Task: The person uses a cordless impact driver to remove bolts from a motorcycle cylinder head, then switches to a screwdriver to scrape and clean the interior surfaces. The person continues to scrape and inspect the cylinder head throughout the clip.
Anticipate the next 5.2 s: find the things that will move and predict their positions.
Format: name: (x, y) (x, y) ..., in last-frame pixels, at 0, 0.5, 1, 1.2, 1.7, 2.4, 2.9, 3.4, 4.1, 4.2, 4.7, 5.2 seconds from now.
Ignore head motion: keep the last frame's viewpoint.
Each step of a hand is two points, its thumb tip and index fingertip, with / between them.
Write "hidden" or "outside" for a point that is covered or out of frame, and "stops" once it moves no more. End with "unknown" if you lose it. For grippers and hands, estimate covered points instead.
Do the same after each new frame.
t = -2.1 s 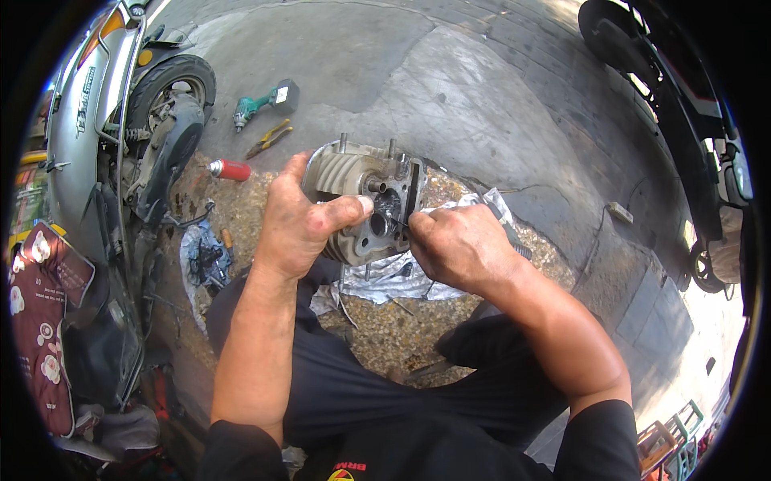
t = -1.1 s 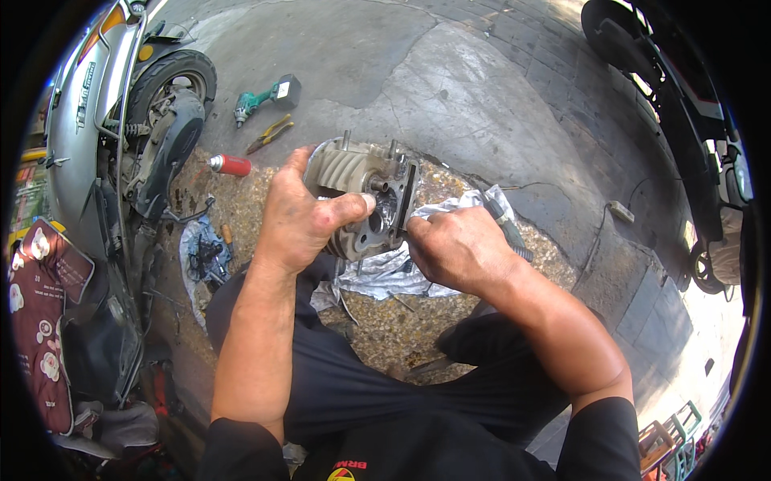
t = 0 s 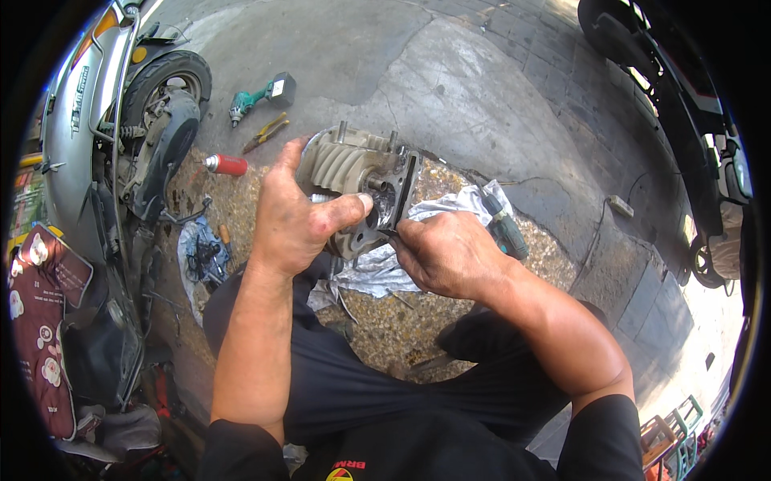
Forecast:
finned metal cylinder head: (359, 192) (358, 189) (361, 196) (365, 201) (374, 194) (386, 166) (382, 146) (363, 156) (362, 166) (360, 169) (355, 168) (352, 174)
black-handled scraper blade: (390, 234) (389, 228) (394, 216) (399, 208) (471, 237) (454, 245) (447, 236) (437, 228) (406, 190) (406, 194) (399, 185) (398, 199)
left hand: (368, 200)/(338, 147) (363, 195)/(333, 141) (357, 189)/(339, 150) (359, 194)/(344, 156) (349, 176)/(342, 146) (359, 175)/(342, 130) (382, 194)/(332, 110) (308, 142)/(301, 122) (324, 151)/(313, 121) (320, 152)/(310, 124) (318, 156)/(311, 127) (309, 155)/(303, 130)
right hand: (401, 245)/(415, 244) (400, 239)/(415, 237) (413, 226)/(423, 221) (418, 220)/(428, 217) (447, 160)/(438, 177) (448, 164)/(456, 173) (446, 165)/(456, 172) (424, 174)/(427, 181) (414, 203)/(427, 203) (411, 208)/(424, 205) (409, 197)/(421, 194) (402, 214)/(419, 214)

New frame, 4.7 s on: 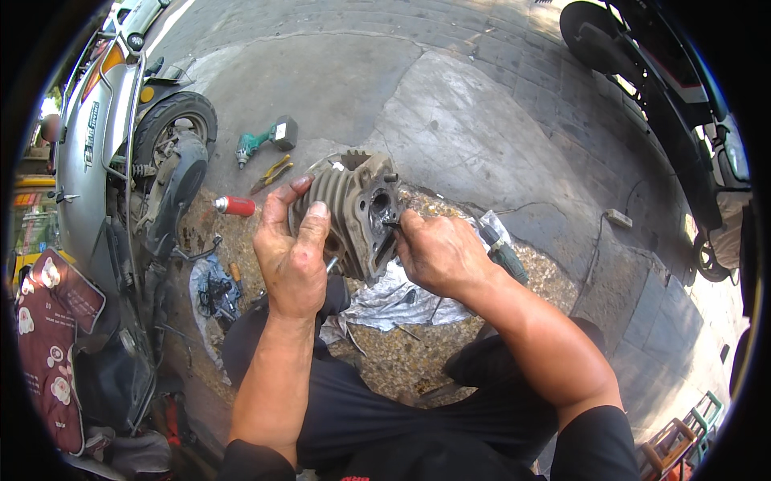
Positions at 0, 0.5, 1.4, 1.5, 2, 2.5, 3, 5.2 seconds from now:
finned metal cylinder head: (351, 215) (349, 221) (347, 222) (346, 225) (348, 233) stops
black-handled scraper blade: (394, 226) (393, 240) (394, 237) (392, 243) (396, 236) (389, 243) (392, 239) (394, 237)
right hand: (403, 237)/(415, 233) (398, 254)/(414, 252) (404, 250)/(416, 247) (403, 255)/(413, 250) (412, 247)/(417, 240) (408, 253)/(415, 247) (410, 252)/(415, 247) (412, 246)/(417, 242)

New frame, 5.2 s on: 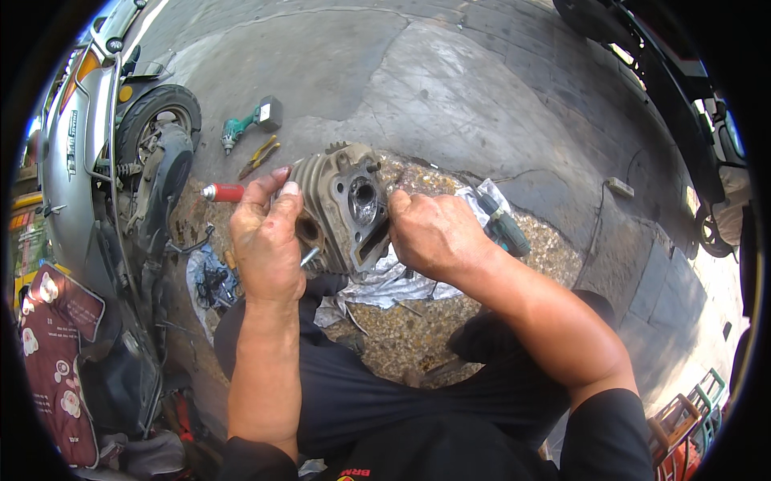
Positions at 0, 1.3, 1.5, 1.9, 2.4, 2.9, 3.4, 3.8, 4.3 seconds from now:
black-handled scraper blade: (385, 210) (423, 201) (401, 205) (388, 216) (362, 218) (362, 204) (366, 212) (387, 217) (385, 207)
left hand: (287, 186)/(288, 169) (301, 179)/(301, 165) (291, 181)/(296, 163) (284, 182)/(289, 162) (269, 186)/(278, 165) (271, 183)/(281, 165) (279, 185)/(288, 168) (290, 186)/(296, 168) (285, 188)/(296, 167)
right hand: (405, 219)/(411, 214) (427, 205)/(436, 209) (411, 219)/(432, 220) (395, 225)/(418, 227) (382, 238)/(396, 233) (384, 223)/(393, 222) (385, 231)/(396, 223) (399, 228)/(414, 229) (399, 223)/(416, 222)

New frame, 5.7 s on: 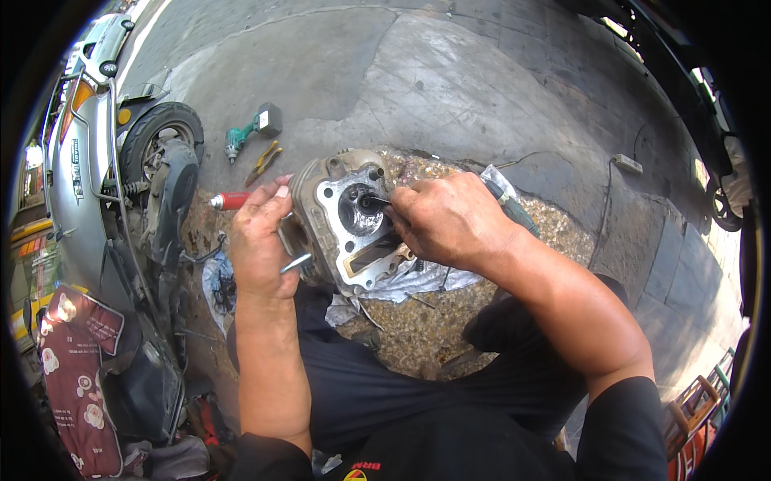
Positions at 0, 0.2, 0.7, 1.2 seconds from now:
black-handled scraper blade: (381, 202) (376, 204) (379, 223) (387, 215)
right hand: (400, 216)/(414, 213) (399, 218)/(410, 214) (398, 235)/(414, 229) (409, 228)/(420, 224)

